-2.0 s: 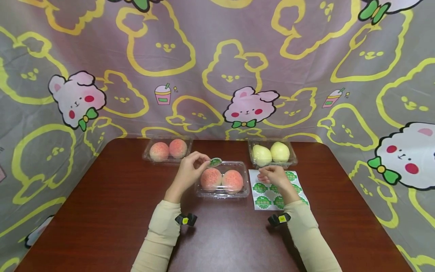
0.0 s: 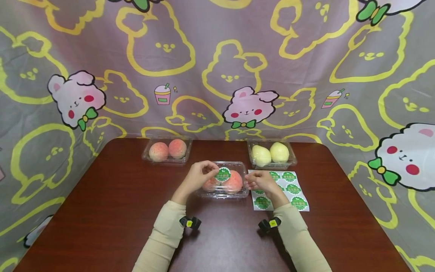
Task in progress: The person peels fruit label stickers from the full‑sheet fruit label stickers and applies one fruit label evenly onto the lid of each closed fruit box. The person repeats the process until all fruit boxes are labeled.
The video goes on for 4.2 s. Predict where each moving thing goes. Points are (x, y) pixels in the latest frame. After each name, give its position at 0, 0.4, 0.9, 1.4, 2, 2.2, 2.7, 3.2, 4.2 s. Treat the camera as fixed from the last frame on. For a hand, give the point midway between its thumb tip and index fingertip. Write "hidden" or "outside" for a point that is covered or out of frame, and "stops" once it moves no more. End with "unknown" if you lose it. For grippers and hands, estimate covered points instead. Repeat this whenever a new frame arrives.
left hand: (217, 171) (217, 170) (217, 169) (217, 169) (216, 169) (217, 169) (217, 170) (215, 169) (226, 175)

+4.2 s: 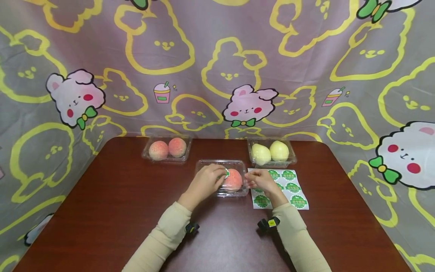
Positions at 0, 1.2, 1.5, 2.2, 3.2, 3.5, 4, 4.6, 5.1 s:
left hand: (225, 174) (224, 180) (222, 180) (215, 180) (211, 170) (203, 169) (193, 170) (192, 178) (194, 186)

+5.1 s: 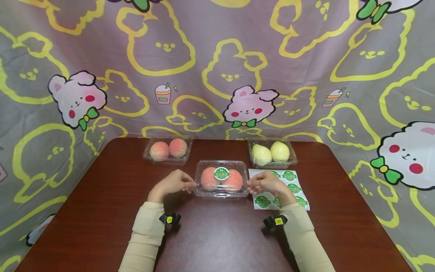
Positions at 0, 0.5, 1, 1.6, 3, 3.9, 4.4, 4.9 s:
round green fruit label sticker: (222, 174) (222, 171) (222, 165) (222, 163) (221, 154) (220, 148) stops
clear plastic box of two peaches: (222, 179) (222, 176) (222, 170) (222, 168) (221, 160) (220, 154) stops
left hand: (195, 186) (195, 183) (196, 176) (196, 178) (197, 169) (198, 164) stops
right hand: (248, 185) (247, 181) (247, 175) (246, 177) (242, 169) (240, 163) stops

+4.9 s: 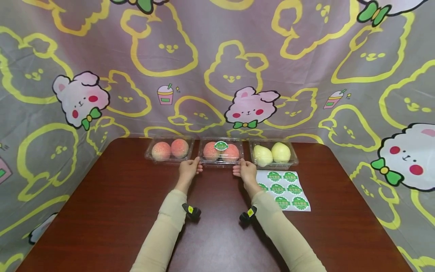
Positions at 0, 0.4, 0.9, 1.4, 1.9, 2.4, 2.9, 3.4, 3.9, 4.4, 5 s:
left hand: (199, 161) (195, 162) (187, 162) (176, 160) (161, 160) (152, 158) (149, 158) (149, 157) (149, 160) (149, 164) (142, 162)
right hand: (240, 161) (237, 165) (228, 169) (218, 170) (208, 173) (204, 177) (201, 179) (200, 179) (199, 180) stops

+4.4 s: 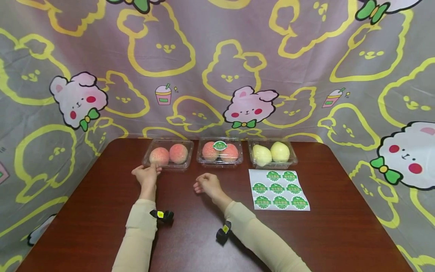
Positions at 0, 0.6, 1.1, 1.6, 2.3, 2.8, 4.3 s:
clear plastic box of two peaches: (169, 155) (169, 155) (168, 156) (168, 159) (167, 159) (167, 160) (169, 169)
left hand: (148, 164) (141, 162) (141, 163) (140, 168) (139, 165) (139, 167) (142, 170)
right hand: (197, 181) (196, 181) (194, 182) (190, 178) (184, 170) (185, 172) (191, 179)

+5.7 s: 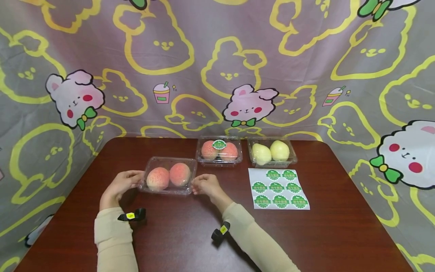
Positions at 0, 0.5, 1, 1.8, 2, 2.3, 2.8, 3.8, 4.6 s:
clear plastic box of two peaches: (169, 176) (172, 179) (175, 181) (183, 182) (184, 182) (184, 182) (188, 183) (195, 183) (204, 183)
left hand: (142, 174) (147, 178) (150, 180) (158, 181) (159, 181) (159, 180) (163, 181) (170, 181) (178, 181)
right hand: (191, 183) (195, 187) (200, 185) (208, 185) (210, 185) (211, 184) (214, 184) (221, 184) (230, 184)

